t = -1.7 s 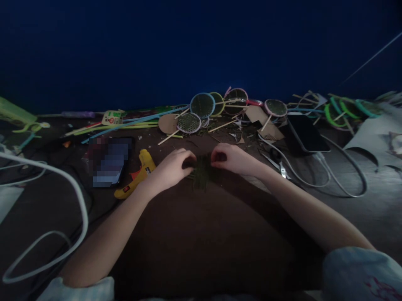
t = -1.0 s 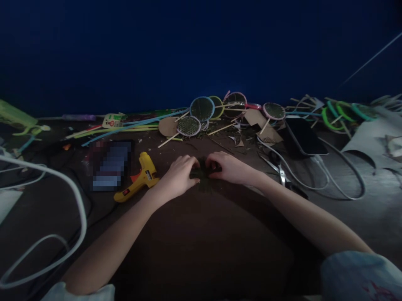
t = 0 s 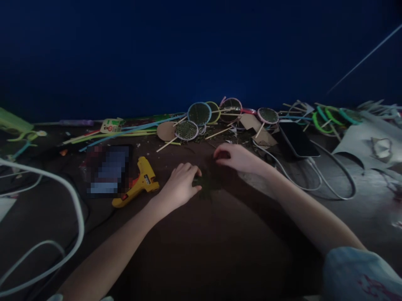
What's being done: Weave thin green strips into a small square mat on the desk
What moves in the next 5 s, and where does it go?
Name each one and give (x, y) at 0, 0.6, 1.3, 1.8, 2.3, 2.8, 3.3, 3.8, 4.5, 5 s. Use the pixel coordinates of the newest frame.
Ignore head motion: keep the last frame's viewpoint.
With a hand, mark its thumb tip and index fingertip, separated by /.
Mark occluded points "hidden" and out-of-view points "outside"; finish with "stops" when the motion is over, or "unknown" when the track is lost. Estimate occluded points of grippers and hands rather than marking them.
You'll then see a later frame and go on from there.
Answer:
left hand: (200, 186)/(199, 179) (183, 159)/(183, 160) (196, 170)/(194, 176) (195, 170)/(196, 174) (195, 174)/(191, 168) (198, 179)/(195, 171) (197, 180)/(194, 171) (198, 181)/(197, 172) stops
right hand: (219, 162)/(216, 160) (227, 149)/(228, 149) (212, 169)/(211, 167) (210, 171)/(212, 172) (219, 158)/(220, 159) (217, 161)/(218, 163) (213, 167)/(217, 168) (210, 174)/(213, 172) (211, 177)/(214, 175) (212, 177)/(214, 175)

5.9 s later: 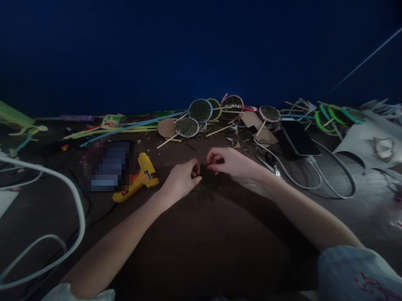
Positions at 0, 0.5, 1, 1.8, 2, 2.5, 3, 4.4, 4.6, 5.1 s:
left hand: (199, 178)/(198, 174) (198, 175)/(200, 177) (193, 170)/(194, 183) (192, 170)/(194, 184) (192, 170)/(193, 183) (193, 170)/(194, 183) (196, 176)/(199, 173) (199, 180)/(199, 171) (200, 181)/(199, 172) (194, 175)/(199, 172)
right hand: (210, 169)/(210, 165) (205, 163)/(204, 163) (206, 173)/(202, 166) (205, 173)/(201, 166) (205, 172)/(200, 167) (204, 172)/(204, 171) (202, 177)/(204, 178) (210, 168)/(215, 168) (212, 172)/(217, 172) (207, 177)/(217, 171)

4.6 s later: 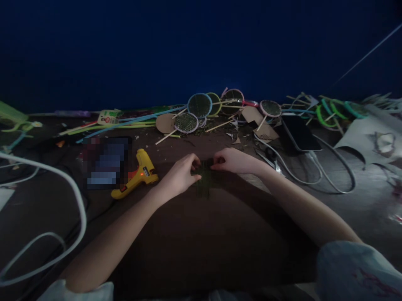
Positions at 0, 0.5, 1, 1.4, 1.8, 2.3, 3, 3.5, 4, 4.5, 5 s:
left hand: (199, 177)/(198, 168) (193, 171)/(199, 168) (195, 170)/(197, 168) (197, 170)/(198, 169) (199, 173)/(198, 167) (199, 178)/(197, 171) (199, 177)/(198, 171) (199, 178)/(197, 174) (199, 178)/(199, 172) (201, 179)/(204, 171) (203, 178)/(204, 172)
right hand: (212, 168)/(217, 168) (207, 173)/(217, 167) (205, 174)/(216, 167) (205, 174)/(216, 168) (207, 172)/(217, 168) (212, 170)/(216, 170) (211, 170)/(216, 169) (212, 170)/(217, 169) (213, 171)/(217, 170) (212, 171)/(218, 170) (216, 171)/(220, 171)

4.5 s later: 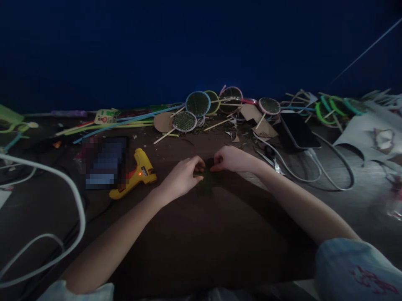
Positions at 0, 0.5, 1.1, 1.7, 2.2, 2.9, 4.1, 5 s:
right hand: (211, 170)/(217, 169) (215, 170)/(218, 170) (208, 151)/(208, 154) (209, 162)/(209, 160) (211, 162)/(203, 161) (212, 162)/(205, 161) (208, 174)/(206, 169) (212, 167)/(217, 169)

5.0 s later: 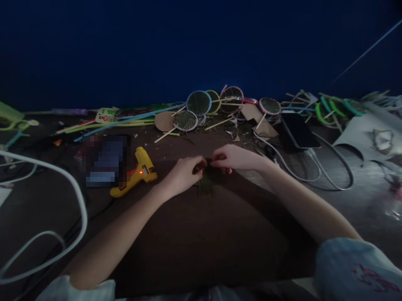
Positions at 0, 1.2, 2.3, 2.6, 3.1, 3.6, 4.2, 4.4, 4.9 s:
right hand: (212, 166)/(217, 168) (215, 169)/(217, 168) (212, 158)/(212, 157) (213, 166)/(210, 161) (214, 167)/(211, 162) (214, 166)/(212, 163) (214, 167)/(205, 161) stops

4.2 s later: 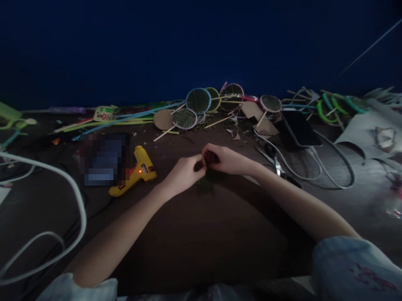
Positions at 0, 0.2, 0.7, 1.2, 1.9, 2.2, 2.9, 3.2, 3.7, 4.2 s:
right hand: (214, 166)/(205, 160) (214, 165)/(205, 160) (213, 163)/(205, 160) (215, 162)/(210, 161) (213, 170)/(213, 170) (216, 168)/(213, 163) (216, 168)/(216, 166) (216, 169)/(216, 164) (216, 167)/(219, 164) (214, 163)/(212, 160)

